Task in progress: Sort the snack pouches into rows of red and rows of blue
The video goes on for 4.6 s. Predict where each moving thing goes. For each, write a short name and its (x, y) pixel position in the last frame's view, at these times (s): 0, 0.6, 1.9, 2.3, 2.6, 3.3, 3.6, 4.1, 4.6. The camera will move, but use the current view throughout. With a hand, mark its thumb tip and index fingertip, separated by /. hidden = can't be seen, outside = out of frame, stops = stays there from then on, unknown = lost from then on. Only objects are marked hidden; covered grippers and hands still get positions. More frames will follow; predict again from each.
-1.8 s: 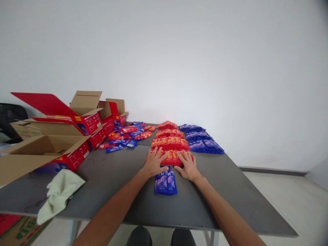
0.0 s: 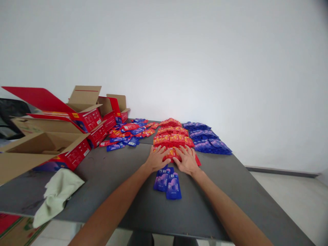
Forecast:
blue snack pouch: (161, 181) (161, 181) (161, 181) (161, 181) (161, 181) (160, 182) (161, 183) (163, 182) (170, 184)
blue snack pouch: (133, 142) (133, 142) (133, 150) (138, 161) (142, 166) (148, 164) (150, 174) (155, 177) (163, 181)
blue snack pouch: hidden (113, 146) (116, 156) (119, 168) (119, 173) (123, 171) stops
left hand: (170, 160)/(170, 150) (134, 158)/(136, 151) (125, 162)/(127, 156) (129, 173)/(130, 171) (140, 174)/(140, 173) (149, 169)/(148, 168) (146, 174)/(146, 173) (152, 176)/(150, 171) (157, 189)/(166, 175)
right hand: (174, 158)/(176, 148) (137, 156)/(137, 150) (129, 164)/(127, 158) (133, 185)/(132, 172) (144, 190)/(139, 180) (164, 197)/(163, 179) (164, 197)/(163, 180) (164, 196)/(164, 179) (173, 201)/(173, 178)

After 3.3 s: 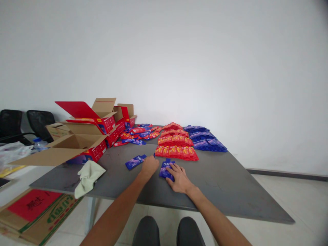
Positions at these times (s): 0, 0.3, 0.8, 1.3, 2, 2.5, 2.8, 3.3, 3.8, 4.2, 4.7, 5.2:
blue snack pouch: (171, 174) (171, 173) (172, 172) (177, 176) (179, 174) (180, 175) (181, 173) (180, 172) (184, 171) stops
blue snack pouch: (165, 170) (165, 170) (166, 170) (172, 171) (175, 171) (176, 172) (177, 171) (176, 169) (179, 168) stops
blue snack pouch: (154, 157) (156, 165) (160, 168) (166, 169) (168, 170) (172, 170) (173, 170) (171, 168) (169, 169) (169, 169) hidden hidden
blue snack pouch: (135, 162) (135, 162) (135, 162) (135, 162) (135, 162) (135, 162) (135, 162) (135, 162) (136, 159) (144, 165) (162, 171) (165, 172)
left hand: (155, 160)/(154, 160) (153, 164)/(153, 164) (158, 166)/(156, 163) (162, 174)/(169, 165) (172, 181)/(175, 169) (178, 185)/(179, 168) (172, 181)/(177, 168) (170, 173)/(172, 163) (139, 163)/(139, 159) (142, 163)/(141, 159) (160, 168)/(161, 165) (163, 178)/(167, 168)
right hand: (167, 180)/(167, 168) (168, 179)/(167, 168) (168, 179)/(167, 168) (175, 182)/(174, 167) (179, 181)/(178, 168) (180, 183)/(178, 167) (178, 181)/(178, 167) (176, 173)/(177, 163) (151, 167)/(152, 162) (144, 177)/(148, 167) (162, 181)/(164, 168) (170, 183)/(170, 168)

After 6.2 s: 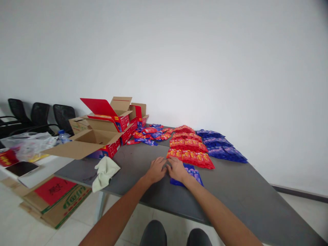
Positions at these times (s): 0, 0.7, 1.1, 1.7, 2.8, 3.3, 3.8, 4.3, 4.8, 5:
blue snack pouch: hidden hidden hidden hidden hidden hidden (144, 162) (144, 175) stops
red snack pouch: hidden hidden hidden hidden (162, 135) (160, 141) (159, 146) (160, 154) stops
left hand: (165, 169)/(167, 161) (145, 148)/(145, 141) (146, 144)/(145, 138) (146, 147)/(146, 146) (147, 141)/(145, 137) unknown
right hand: (168, 165)/(167, 160) (149, 148)/(150, 142) (147, 149)/(148, 140) (150, 151)/(149, 146) (151, 140)/(152, 137) (148, 146)/(148, 144) (147, 154)/(146, 151) (150, 162)/(147, 157) (156, 168)/(155, 168) (158, 169)/(157, 170)

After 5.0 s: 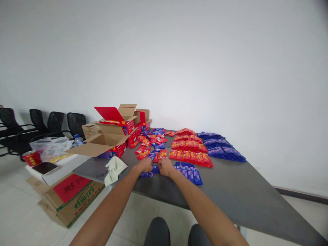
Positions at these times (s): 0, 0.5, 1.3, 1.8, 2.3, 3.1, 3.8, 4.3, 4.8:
blue snack pouch: (155, 168) (165, 165) (176, 170) (177, 169) (188, 170) (191, 170) (189, 173) stops
blue snack pouch: (146, 174) (146, 174) (146, 174) (146, 174) (146, 174) (146, 174) (148, 167) (152, 167) (167, 168)
left hand: (150, 169)/(152, 168) (164, 159)/(163, 161) (173, 169)/(175, 165) (173, 172)/(176, 166) (186, 173)/(187, 168) (189, 172)/(190, 167) (159, 172)/(159, 169) (160, 169)/(162, 165) (166, 161)/(167, 158)
right hand: (161, 167)/(160, 167) (172, 163)/(171, 161) (179, 169)/(177, 170) (177, 174)/(175, 167) (189, 177)/(188, 169) (193, 173)/(191, 168) (160, 174)/(161, 171) (168, 171)/(169, 171) (171, 167)/(171, 163)

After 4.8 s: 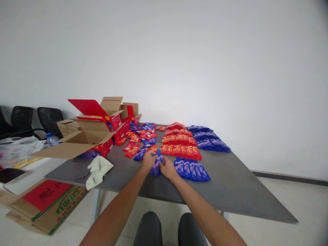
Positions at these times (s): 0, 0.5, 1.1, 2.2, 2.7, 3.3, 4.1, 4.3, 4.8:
blue snack pouch: (157, 165) (171, 165) (176, 167) stops
blue snack pouch: (140, 154) (140, 154) (140, 154) (139, 154) (140, 152) (148, 150) (163, 161) (167, 165) (171, 168)
left hand: (156, 157)/(157, 154) (169, 165)/(169, 158) (171, 166)/(175, 163) (148, 159)/(150, 155) (139, 158)/(140, 155) (147, 161)/(149, 154) (165, 160)/(162, 162) (167, 163)/(164, 162) (169, 165)/(169, 165)
right hand: (161, 163)/(161, 159) (175, 161)/(174, 160) (181, 179)/(178, 165) unknown

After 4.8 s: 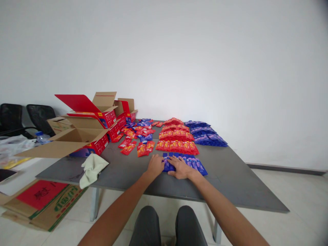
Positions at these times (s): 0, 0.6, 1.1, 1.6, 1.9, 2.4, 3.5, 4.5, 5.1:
red snack pouch: (150, 147) (150, 147) (150, 147) (150, 147) (150, 147) (149, 146) (153, 146) (169, 146) (164, 147)
red snack pouch: (141, 150) (141, 150) (141, 150) (141, 150) (141, 150) (140, 148) hidden (148, 148) (148, 148)
left hand: (165, 162)/(166, 161) (177, 176)/(179, 162) (179, 175)/(180, 162) (176, 169)/(177, 160) (157, 155)/(157, 150) (142, 154)/(142, 152) (149, 149)/(150, 145) (167, 148)/(170, 147) (162, 148)/(164, 147)
right hand: (169, 175)/(166, 160) (189, 177)/(186, 160) (187, 175)/(187, 161) (183, 167)/(181, 157) (162, 155)/(161, 154) (146, 154)/(146, 156) (155, 152)/(155, 147) (171, 148)/(171, 148) (167, 148)/(167, 147)

